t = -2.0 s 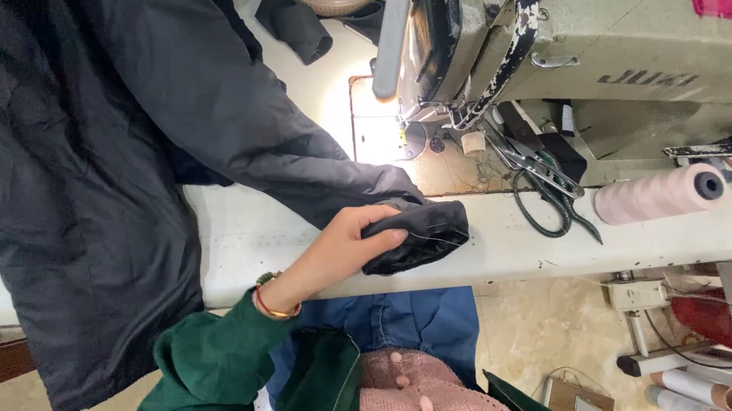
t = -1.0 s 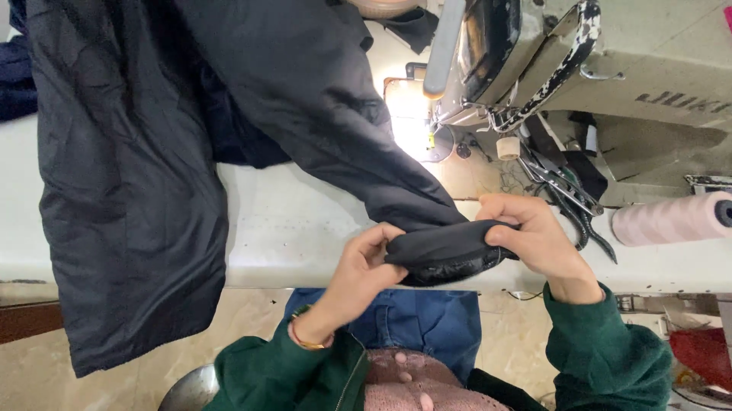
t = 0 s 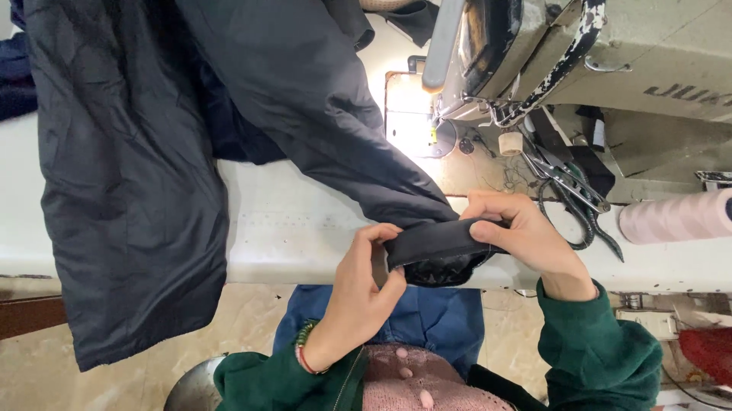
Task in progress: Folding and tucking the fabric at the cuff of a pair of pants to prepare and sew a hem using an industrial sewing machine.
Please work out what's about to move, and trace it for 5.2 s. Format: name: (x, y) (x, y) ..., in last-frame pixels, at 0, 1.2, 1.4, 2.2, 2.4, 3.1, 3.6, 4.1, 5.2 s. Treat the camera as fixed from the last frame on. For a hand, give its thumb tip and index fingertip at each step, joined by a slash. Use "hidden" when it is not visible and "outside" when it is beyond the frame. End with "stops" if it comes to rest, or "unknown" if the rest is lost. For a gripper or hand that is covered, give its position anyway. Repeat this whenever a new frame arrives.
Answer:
hand sewing needle with thread: hidden hidden hidden hidden hidden hidden (454, 231) (450, 231) (445, 214)
left hand: (399, 269)/(396, 236) (369, 264)/(385, 237) (355, 262)/(394, 242) (400, 253)/(388, 237) (418, 267)/(417, 254) (431, 227)/(429, 224) (429, 232)/(429, 232) (429, 233)/(427, 236) (430, 229)/(437, 230)
right hand: (468, 225)/(462, 239) (437, 264)/(416, 239) (435, 265)/(426, 257) (433, 264)/(429, 263) (432, 270)/(429, 270) (508, 182)/(485, 166) (476, 235)/(472, 231) (466, 231)/(463, 231) (450, 223)/(445, 228)

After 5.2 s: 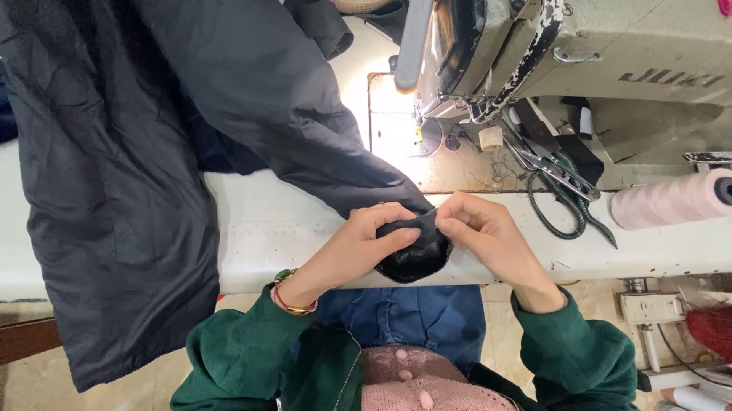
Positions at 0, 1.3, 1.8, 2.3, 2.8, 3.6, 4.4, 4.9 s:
black padded pants: (215, 94) (221, 91) (222, 93) (233, 96) (231, 94) stops
left hand: (418, 227)/(426, 228) (408, 220)/(426, 219) (419, 236)/(424, 216) (409, 284)/(376, 263) (357, 249)/(390, 226) (385, 252)/(382, 241) (390, 266)/(385, 271) (411, 247)/(416, 244)

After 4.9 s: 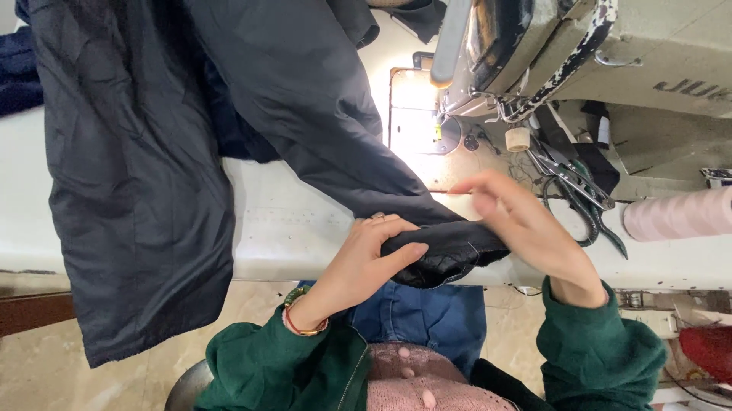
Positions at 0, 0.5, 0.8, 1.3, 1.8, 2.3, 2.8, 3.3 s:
hand sewing needle with thread: hidden (478, 262) (477, 286) (451, 251) (451, 252) (451, 247) (452, 247) (440, 244)
left hand: (427, 243)/(431, 241) (432, 244)/(433, 248) (435, 241)/(426, 256) (431, 245)/(423, 256) (430, 245)/(424, 256) (427, 252)/(426, 255) (423, 253)/(419, 259) (428, 247)/(436, 247)
right hand: (469, 211)/(450, 193) (505, 257)/(496, 254) (489, 278)/(493, 281) (465, 249)/(488, 256) (462, 256)/(492, 260) (457, 250)/(492, 252) (457, 247)/(465, 253) (432, 252)/(441, 250)

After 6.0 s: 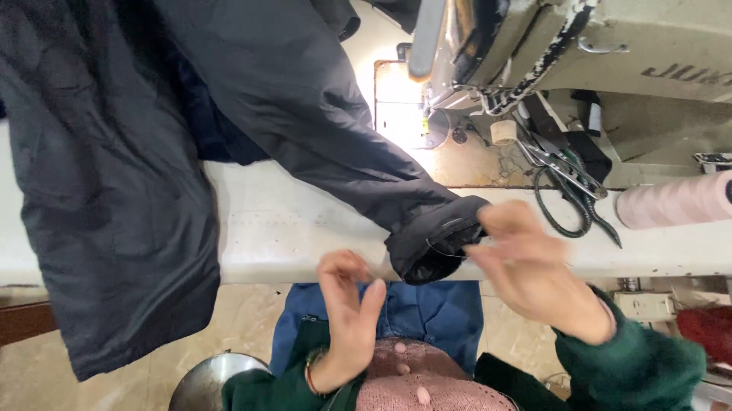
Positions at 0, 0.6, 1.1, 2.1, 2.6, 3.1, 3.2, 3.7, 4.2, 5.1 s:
black padded pants: (229, 78) (224, 81) (225, 82) (228, 81) (242, 56) (225, 103) (247, 118) (210, 74) (220, 77) (215, 78)
hand sewing needle with thread: hidden hidden hidden (461, 182) (512, 253) hidden hidden hidden hidden hidden
left hand: (381, 278)/(364, 269) (430, 282)/(396, 251) (375, 251)/(388, 235) (412, 275)/(408, 229) (276, 153)/(299, 135) (287, 22)/(227, 14) (304, 53)/(267, 27) (402, 221)/(381, 197) (389, 236)/(389, 212) (375, 213)/(399, 199)
right hand: (484, 248)/(494, 245) (435, 289)/(436, 265) (472, 213)/(457, 232) (442, 235)/(440, 233) (509, 335)/(491, 316) (445, 252)/(438, 259) (437, 226)/(436, 240) (457, 192)/(448, 205) (442, 218)/(442, 222) (422, 241)/(425, 206)

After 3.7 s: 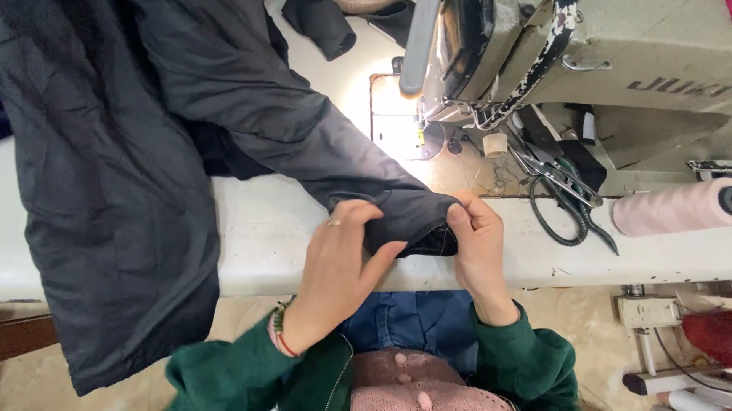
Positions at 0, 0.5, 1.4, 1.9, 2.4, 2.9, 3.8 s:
left hand: (395, 231)/(374, 208) (383, 247)/(383, 223) (369, 224)/(392, 210) (366, 241)/(385, 208) (354, 244)/(380, 217) (401, 290)/(385, 231) (318, 198)/(341, 159)
right hand: (451, 202)/(442, 214) (437, 227)/(437, 231) (417, 251)/(419, 216) (420, 230)/(423, 225) (421, 258)/(414, 237) (419, 242)/(417, 245) (462, 258)/(466, 249)

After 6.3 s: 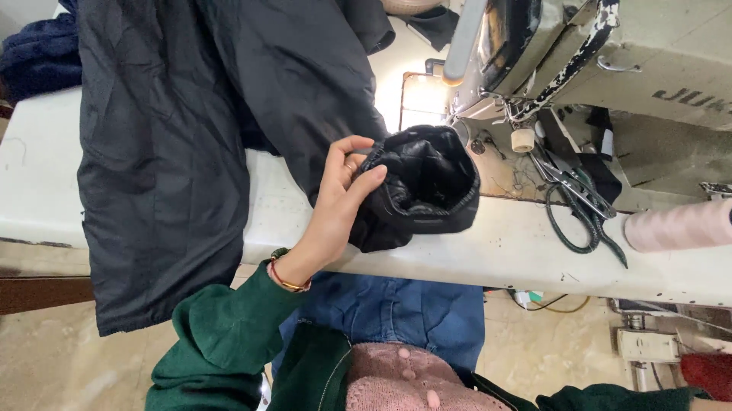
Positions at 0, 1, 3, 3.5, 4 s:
black padded pants: (263, 86) (259, 85) (244, 102) (250, 99) (252, 86)
left hand: (380, 171)/(369, 146) (413, 307)/(403, 277) (392, 186)/(407, 146) (387, 172)/(423, 143) (389, 176)/(418, 162)

